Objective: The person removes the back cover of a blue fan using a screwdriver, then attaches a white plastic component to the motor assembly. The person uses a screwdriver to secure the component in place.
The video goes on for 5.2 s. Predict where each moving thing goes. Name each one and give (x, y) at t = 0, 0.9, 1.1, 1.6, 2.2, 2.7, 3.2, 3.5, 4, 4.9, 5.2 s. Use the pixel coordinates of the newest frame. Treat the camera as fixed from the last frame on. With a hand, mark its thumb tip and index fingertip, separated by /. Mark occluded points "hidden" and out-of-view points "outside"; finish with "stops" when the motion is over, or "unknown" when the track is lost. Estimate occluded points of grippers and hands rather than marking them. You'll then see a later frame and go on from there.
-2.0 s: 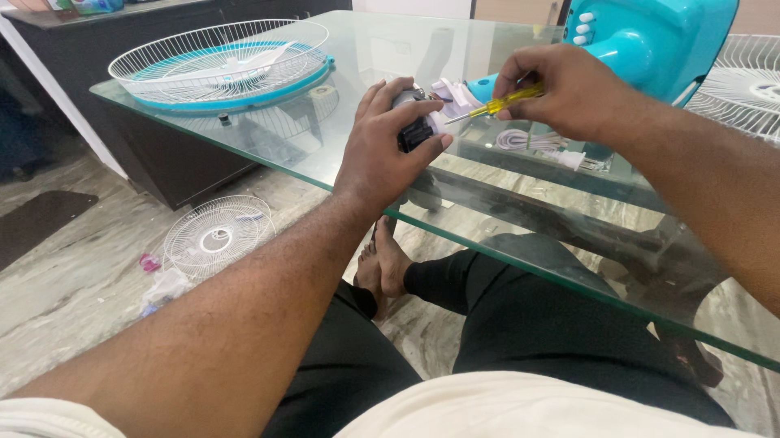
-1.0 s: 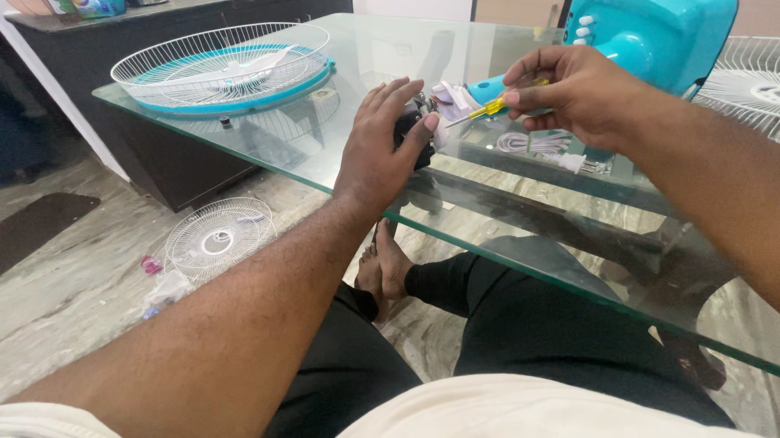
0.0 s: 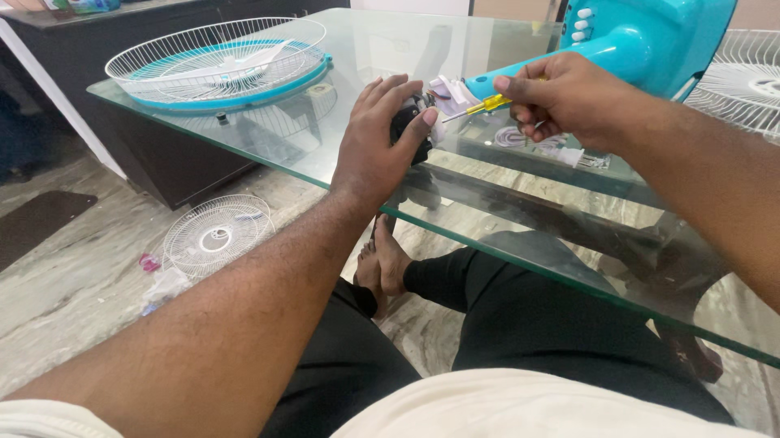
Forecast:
left hand: (432, 114)/(418, 87) (420, 104)/(399, 80) (419, 104)/(399, 80) (419, 104)/(398, 81) (419, 105)/(398, 80) (416, 109)/(400, 83) (416, 110)/(400, 82) (416, 110)/(391, 75) (417, 109)/(394, 74) (436, 138)/(395, 73) (443, 157)/(399, 75)
right hand: (497, 85)/(505, 105) (505, 78)/(506, 96) (506, 85)/(504, 87) (501, 88)/(502, 99) (505, 95)/(505, 101) (498, 98)/(501, 100) (491, 93)/(502, 115) (497, 99)/(499, 96) (499, 99)/(498, 100) (497, 106)/(500, 103) (498, 106)/(496, 104)

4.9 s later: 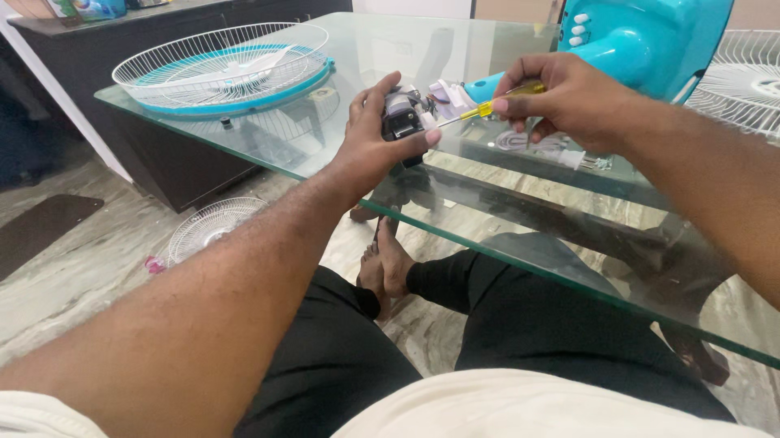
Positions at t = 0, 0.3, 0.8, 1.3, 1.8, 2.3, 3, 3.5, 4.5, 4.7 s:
left hand: (436, 140)/(394, 76) (442, 158)/(399, 77) (444, 160)/(399, 77) (440, 158)/(397, 78) (435, 154)/(388, 73) (434, 158)/(387, 73) (435, 161)/(389, 75) (434, 159)/(392, 75) (435, 153)/(393, 75) (435, 151)/(392, 74)
right hand: (497, 107)/(499, 104) (497, 107)/(495, 104) (494, 100)/(491, 98) (490, 103)/(490, 105) (490, 123)/(485, 111) (487, 120)/(483, 113) (487, 125)/(483, 121) (485, 125)/(481, 121) (485, 118)/(486, 126) (490, 124)/(489, 128)

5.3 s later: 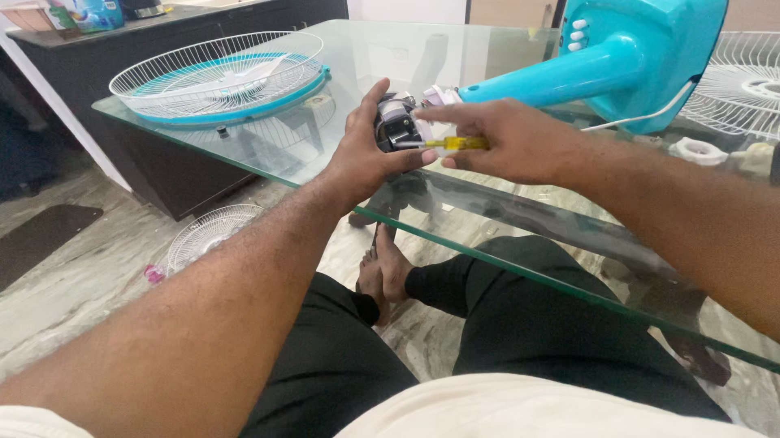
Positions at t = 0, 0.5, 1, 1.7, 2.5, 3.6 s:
yellow-handled screwdriver: (453, 144) (459, 138) (459, 147) (471, 125) (481, 111) (504, 80)
right hand: (444, 162)/(418, 113) (447, 161)/(455, 156) (435, 162)/(417, 118) (448, 145)/(442, 131) (454, 127)/(447, 115) (467, 78)/(459, 95)

